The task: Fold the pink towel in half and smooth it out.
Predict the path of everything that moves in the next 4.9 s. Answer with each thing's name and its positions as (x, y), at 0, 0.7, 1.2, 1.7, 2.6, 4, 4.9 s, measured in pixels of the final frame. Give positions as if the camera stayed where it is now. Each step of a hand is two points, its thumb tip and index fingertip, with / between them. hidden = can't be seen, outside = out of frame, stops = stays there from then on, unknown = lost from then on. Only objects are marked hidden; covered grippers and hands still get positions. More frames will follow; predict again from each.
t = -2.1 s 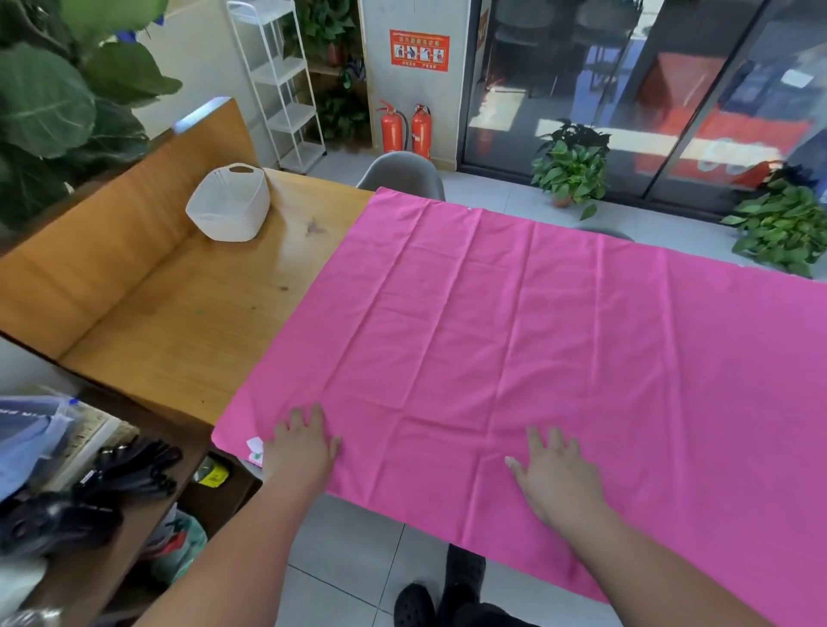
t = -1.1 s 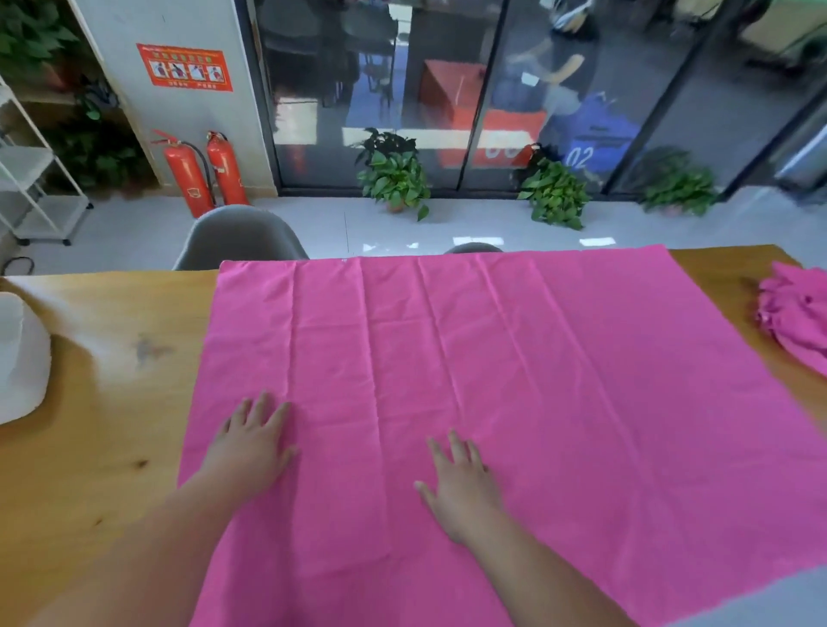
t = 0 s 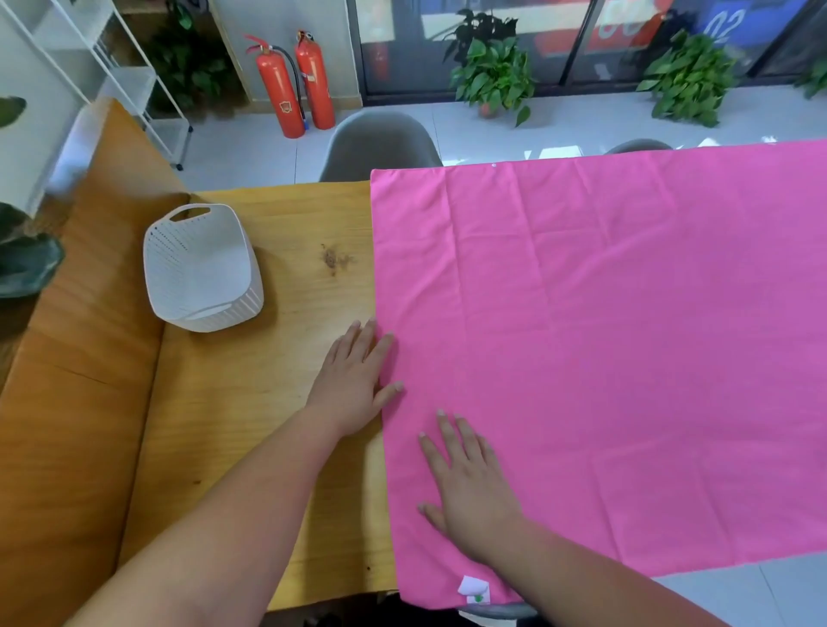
pink towel: (646, 349) (614, 354) (630, 355) (628, 346) (733, 342) (742, 319) (736, 318)
left hand: (403, 380)/(388, 332) (391, 341)/(377, 296) (399, 308)/(385, 284) (364, 314)/(370, 286) (606, 202)/(550, 166) outside outside
right hand: (419, 500)/(424, 430) (415, 465)/(412, 409) (423, 428)/(410, 402) (419, 449)/(391, 425) (674, 412)/(724, 331) outside outside

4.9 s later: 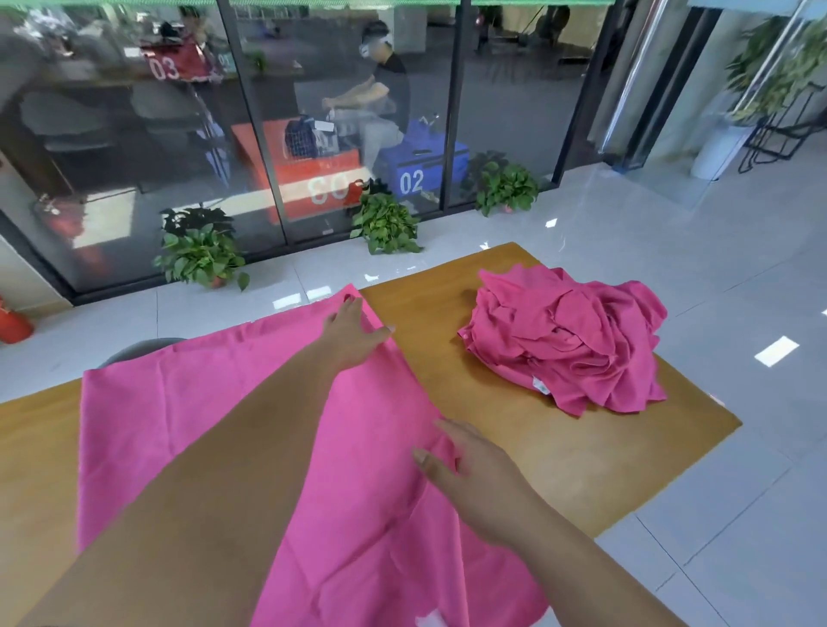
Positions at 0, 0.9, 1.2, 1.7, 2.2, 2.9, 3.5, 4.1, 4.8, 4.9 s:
pink towel: (329, 472) (290, 487) (277, 490) (293, 526) (317, 531) (315, 525) (313, 529) (313, 529) (322, 539) (320, 533)
left hand: (392, 325)/(357, 297) (416, 547)/(410, 526) (419, 553)/(415, 563) outside/(433, 612) outside outside outside outside outside outside
right hand: (416, 452)/(436, 413) (483, 462)/(479, 454) (495, 533)/(499, 518) (516, 565)/(503, 548) (546, 557)/(533, 541) (539, 599)/(543, 588) (550, 587)/(550, 572) (558, 586)/(534, 586) (561, 562)/(528, 549) (567, 570)/(537, 566)

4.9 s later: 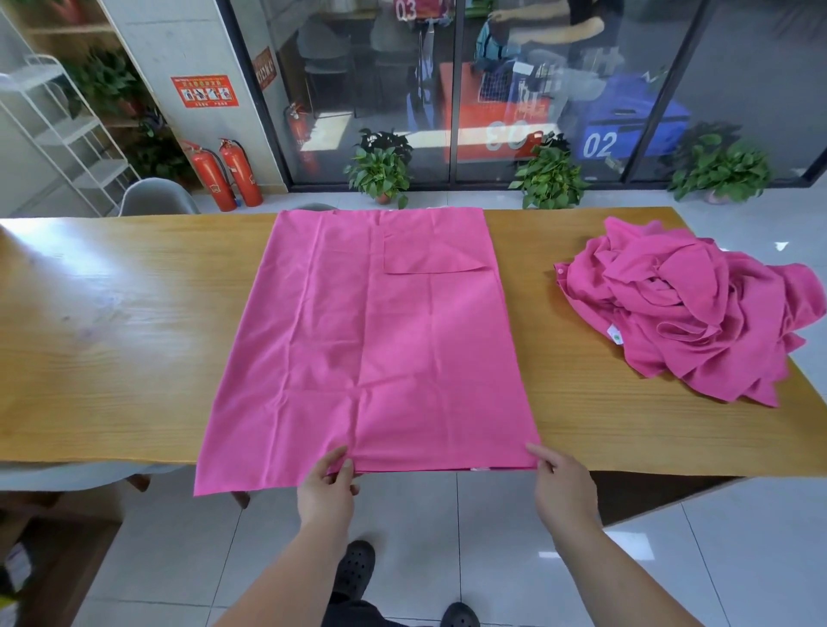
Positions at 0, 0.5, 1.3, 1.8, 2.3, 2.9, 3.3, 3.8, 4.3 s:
pink towel: (371, 336) (375, 334) (357, 335) (347, 330) (346, 337) (350, 339) (349, 339) (337, 338) (324, 345)
left hand: (348, 463)/(345, 447) (337, 475)/(332, 458) (222, 477)/(216, 457) (179, 444)/(167, 433) (187, 460)/(186, 446) (185, 457)/(184, 438) (172, 466)/(164, 459) (161, 435)/(146, 433) (151, 404)/(159, 383)
right hand: (547, 458)/(522, 442) (493, 491)/(487, 468) (366, 474)/(365, 452) (375, 462)/(371, 447) (373, 461)/(372, 446) (367, 468)/(364, 450) (369, 477)/(367, 451) (360, 476)/(360, 450) (351, 476)/(364, 444)

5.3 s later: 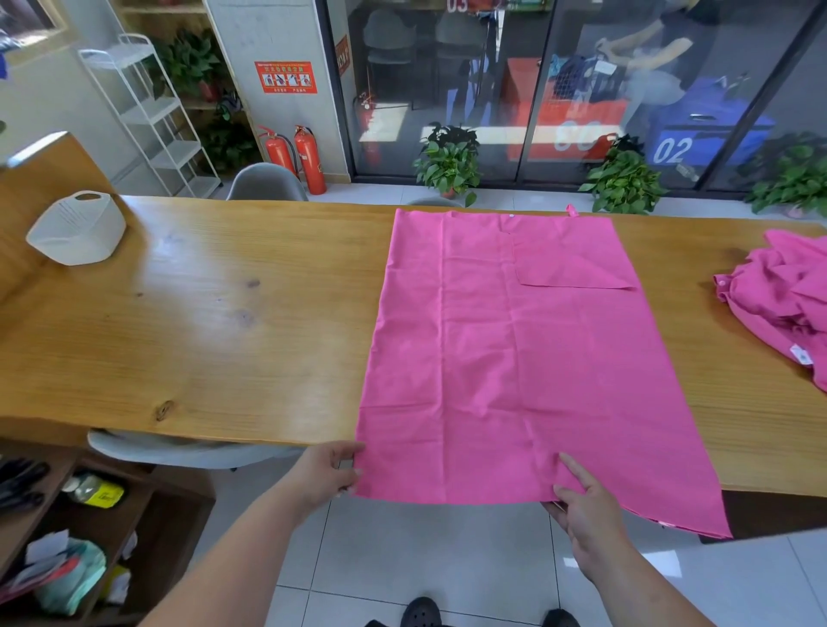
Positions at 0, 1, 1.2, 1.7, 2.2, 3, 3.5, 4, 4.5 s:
pink towel: (521, 352) (523, 352) (517, 355) (505, 352) (491, 366) (494, 369) (495, 377) (503, 391) (495, 389)
left hand: (356, 480)/(364, 450) (391, 390)/(394, 363) (361, 426)/(366, 394) (354, 416)/(357, 373) (314, 510)/(320, 486) (408, 435)/(402, 409) (439, 419)/(425, 393) (458, 415)/(443, 378) (477, 396)/(469, 359)
right hand: (555, 496)/(560, 455) (565, 488)/(575, 450) (559, 490)/(572, 449) (562, 486)/(575, 445) (539, 535)/(535, 498) (567, 443)/(569, 426) (573, 421)/(574, 400) (586, 441)/(582, 423) (580, 413)/(573, 397)

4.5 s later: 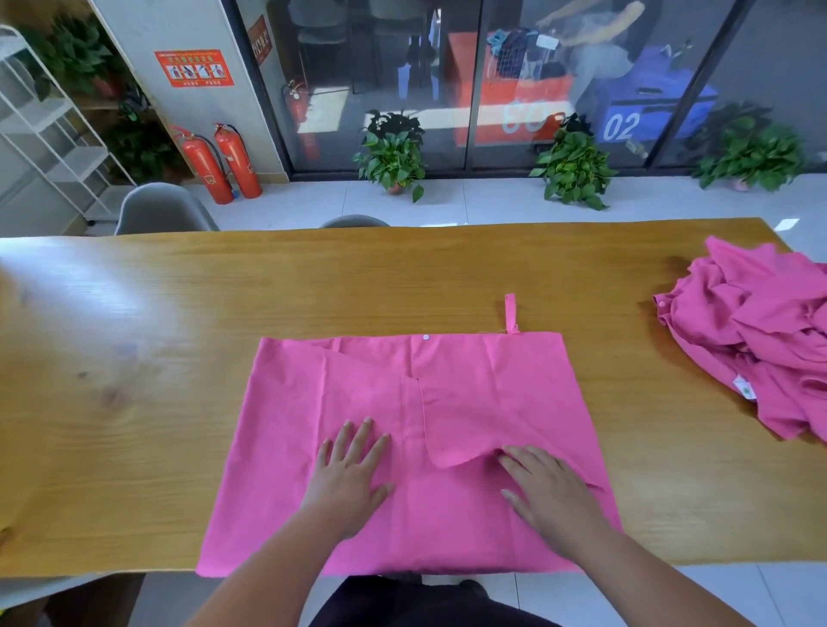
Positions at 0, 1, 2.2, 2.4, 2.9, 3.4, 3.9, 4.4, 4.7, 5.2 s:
pink towel: (413, 463) (426, 439) (430, 417) (430, 417) (433, 415) (434, 410) (427, 420) (428, 431) (440, 430) (435, 428)
left hand: (391, 479)/(383, 430) (394, 433)/(381, 401) (421, 339)/(408, 338) (415, 340)/(407, 335) (426, 342)/(417, 336) (413, 328)/(409, 330) (401, 337)/(402, 340) (397, 336)/(397, 342) (407, 331)/(407, 338) (426, 378)/(422, 349)
right hand: (507, 491)/(503, 463) (560, 366)/(554, 337) (557, 341)/(552, 332) (558, 343)/(554, 331) (556, 339)/(560, 336) (555, 330)/(558, 326) (538, 334)/(539, 331) (566, 325)/(573, 326) (574, 327)/(581, 331) (529, 375)/(544, 345)

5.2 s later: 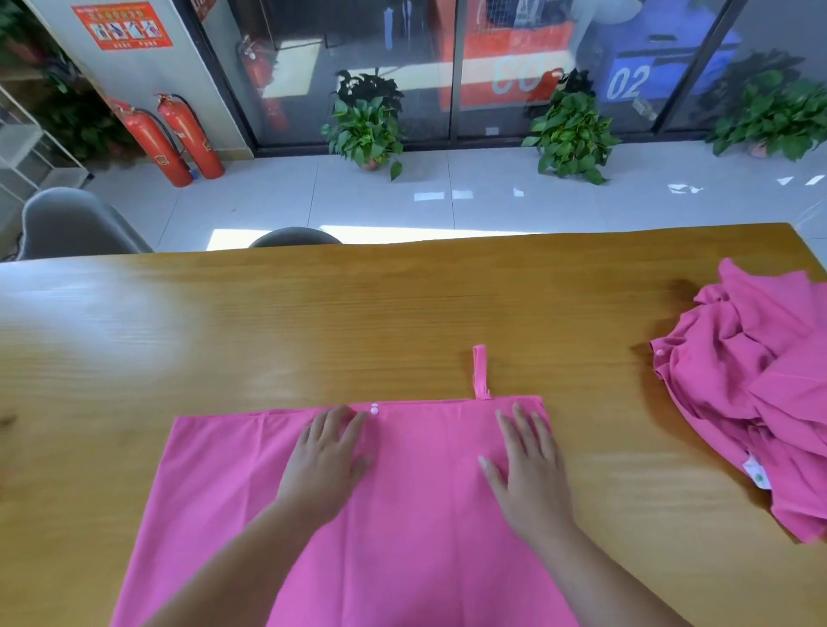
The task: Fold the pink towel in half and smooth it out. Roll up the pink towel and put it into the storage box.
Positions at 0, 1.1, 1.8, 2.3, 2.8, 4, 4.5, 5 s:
pink towel: (368, 530) (363, 532) (341, 520) (329, 523) (329, 520) (351, 523) (355, 515) (361, 502)
left hand: (363, 454)/(361, 415) (209, 450)/(209, 418) (175, 435)/(169, 427) (168, 412)/(148, 425) (145, 395)/(141, 408) (284, 476)/(269, 432) (336, 446)/(326, 404) (254, 444)/(238, 406)
right hand: (489, 454)/(510, 411) (355, 453)/(375, 408) (355, 454)/(376, 408) (354, 453)/(375, 408) (355, 453)/(377, 410) (421, 462)/(440, 418) (369, 437)/(392, 398) (456, 438)/(484, 400)

